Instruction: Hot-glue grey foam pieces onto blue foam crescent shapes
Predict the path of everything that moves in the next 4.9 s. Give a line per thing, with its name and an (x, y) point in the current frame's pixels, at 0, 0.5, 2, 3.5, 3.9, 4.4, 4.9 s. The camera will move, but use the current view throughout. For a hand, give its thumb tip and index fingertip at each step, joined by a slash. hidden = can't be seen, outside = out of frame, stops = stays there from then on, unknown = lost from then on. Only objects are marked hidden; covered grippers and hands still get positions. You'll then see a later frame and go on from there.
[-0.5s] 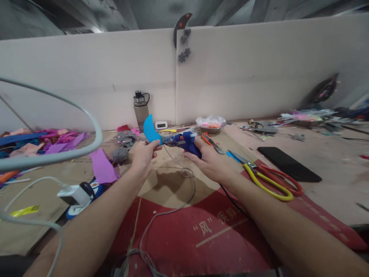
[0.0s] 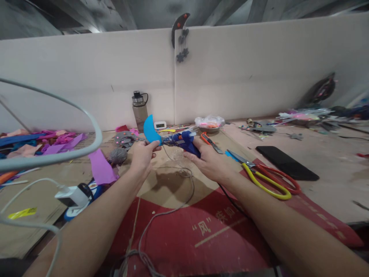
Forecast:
blue foam crescent with grey wrapped end: (151, 132) (151, 132) (154, 133) (155, 134) (157, 135) (166, 140) (161, 139)
blue hot glue gun: (186, 142) (186, 142) (190, 139) (202, 137) (200, 149) (206, 149) (206, 149)
left hand: (160, 141)/(157, 143) (160, 141)/(157, 142) (162, 142)/(161, 144) (165, 142)/(160, 143) (168, 144)/(162, 144) (175, 147)/(171, 148) (171, 146)/(166, 147)
right hand: (185, 152)/(181, 143) (186, 152)/(182, 145) (187, 149)/(184, 140) (198, 140)/(196, 142) (200, 146)/(205, 149) (180, 151)/(181, 150) (181, 156)/(179, 159)

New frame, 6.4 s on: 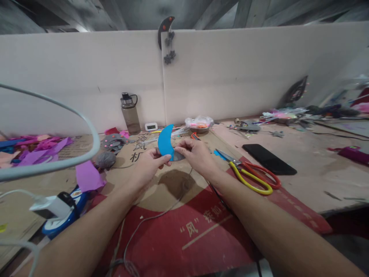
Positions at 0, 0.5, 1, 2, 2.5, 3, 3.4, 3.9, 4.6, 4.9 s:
blue foam crescent with grey wrapped end: (165, 145) (167, 147) (165, 147) (174, 158) (172, 163) (170, 164) (171, 160) (162, 160) (94, 135) (90, 134)
grey yarn strand: (182, 195) (183, 195) (181, 196) (179, 199) (180, 198) (180, 198) (179, 201) (180, 198) (169, 194) (171, 208)
left hand: (172, 155)/(170, 155) (175, 159)/(171, 156) (173, 158)/(171, 151) (169, 151)/(169, 155) (166, 148)/(168, 157) (166, 149)/(168, 153) (172, 153)/(173, 149) (166, 149)/(164, 148) (97, 127)/(98, 121) (88, 122)/(87, 119)
right hand: (176, 148)/(176, 151) (175, 149)/(179, 153) (176, 148)/(176, 144) (173, 150)/(177, 154) (172, 152)/(177, 157) (170, 153)/(175, 160) (173, 147)/(179, 155) (167, 151)/(168, 155) (180, 142)/(176, 147) (177, 149)/(178, 159)

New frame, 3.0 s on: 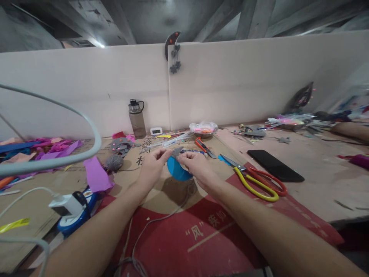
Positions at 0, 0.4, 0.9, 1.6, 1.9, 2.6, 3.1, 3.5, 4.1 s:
blue foam crescent with grey wrapped end: (176, 168) (178, 164) (168, 164) (106, 139) (103, 137) (149, 159) (150, 156) stops
blue hot glue gun: hidden hidden (198, 154) (198, 154) (198, 154) (193, 147) (189, 142) (180, 148) (178, 150)
grey yarn strand: (186, 201) (185, 203) (186, 200) (175, 197) (178, 209) (184, 199) stops
left hand: (172, 153)/(174, 157) (178, 157)/(179, 153) (172, 153)/(170, 152) (110, 131)/(110, 126) (102, 127)/(101, 125) (154, 149)/(155, 150) (153, 148)/(153, 148) (154, 148)/(153, 149) (156, 148)/(157, 149)
right hand: (176, 157)/(181, 163) (179, 151)/(185, 159) (173, 155)/(174, 158) (186, 147)/(182, 152) (183, 153)/(183, 163) unknown

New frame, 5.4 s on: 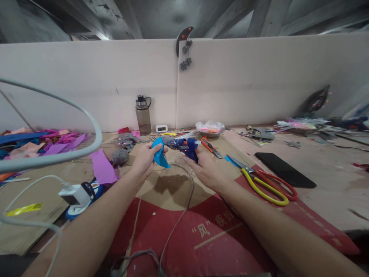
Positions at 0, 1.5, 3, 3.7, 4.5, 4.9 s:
blue foam crescent with grey wrapped end: (159, 152) (163, 154) (163, 155) (160, 153) (165, 154) (167, 154)
blue hot glue gun: (189, 147) (191, 145) (192, 144) (191, 146) (201, 146) (212, 157)
left hand: (164, 144)/(163, 145) (169, 147)/(168, 146) (169, 147)/(166, 146) (166, 145)/(163, 144) (168, 146)/(167, 144) (171, 146)/(168, 146)
right hand: (186, 156)/(184, 151) (188, 154)/(185, 145) (188, 153)/(186, 146) (187, 155)/(185, 148) (199, 151)/(202, 153) (178, 149)/(182, 142)

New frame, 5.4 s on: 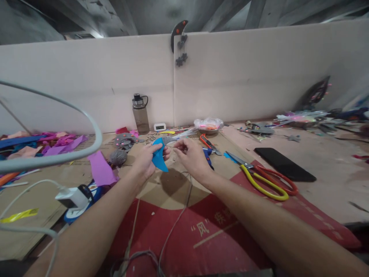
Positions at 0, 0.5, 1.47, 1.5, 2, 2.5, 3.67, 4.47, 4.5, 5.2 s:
blue foam crescent with grey wrapped end: (159, 154) (162, 154) (163, 153) (163, 153) (165, 152) (168, 152) (170, 154) (173, 157) stops
left hand: (163, 145)/(163, 145) (168, 146)/(167, 146) (171, 145)/(169, 147) (171, 146)/(169, 147) (173, 148)/(169, 149) (174, 156)/(172, 153) (175, 161)/(176, 157) (179, 164)/(176, 166) (179, 163)/(176, 166) (182, 160)/(177, 162)
right hand: (176, 149)/(175, 149) (176, 147)/(174, 152) (176, 149)/(173, 152) (176, 149)/(173, 152) (176, 148)/(176, 153) (177, 147)/(176, 150) (179, 147)/(182, 147) (179, 148)/(184, 151) (179, 147)/(184, 151) (179, 145)/(187, 150)

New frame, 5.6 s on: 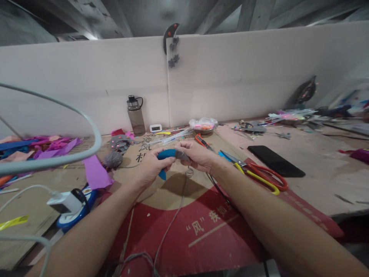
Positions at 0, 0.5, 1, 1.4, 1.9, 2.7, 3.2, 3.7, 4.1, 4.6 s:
blue foam crescent with grey wrapped end: (167, 155) (159, 154) (166, 159) (166, 162) (169, 162) (172, 159) (170, 159) (172, 143) (178, 140) (174, 136)
left hand: (175, 159)/(173, 157) (168, 149)/(166, 149) (171, 149)/(170, 147) (166, 144)/(166, 148) (166, 145)/(168, 150) (163, 143)/(164, 155) (171, 151)/(170, 156) (164, 143)/(169, 154) (173, 153)/(171, 157) (172, 152)/(171, 151)
right hand: (174, 147)/(178, 152) (178, 139)/(174, 146) (172, 145)/(173, 152) (170, 147)/(175, 156) (171, 148)/(176, 156) (174, 146)/(179, 154) (171, 147)/(177, 153) (181, 146)/(175, 148) (178, 152)/(170, 150) (176, 146)/(175, 148)

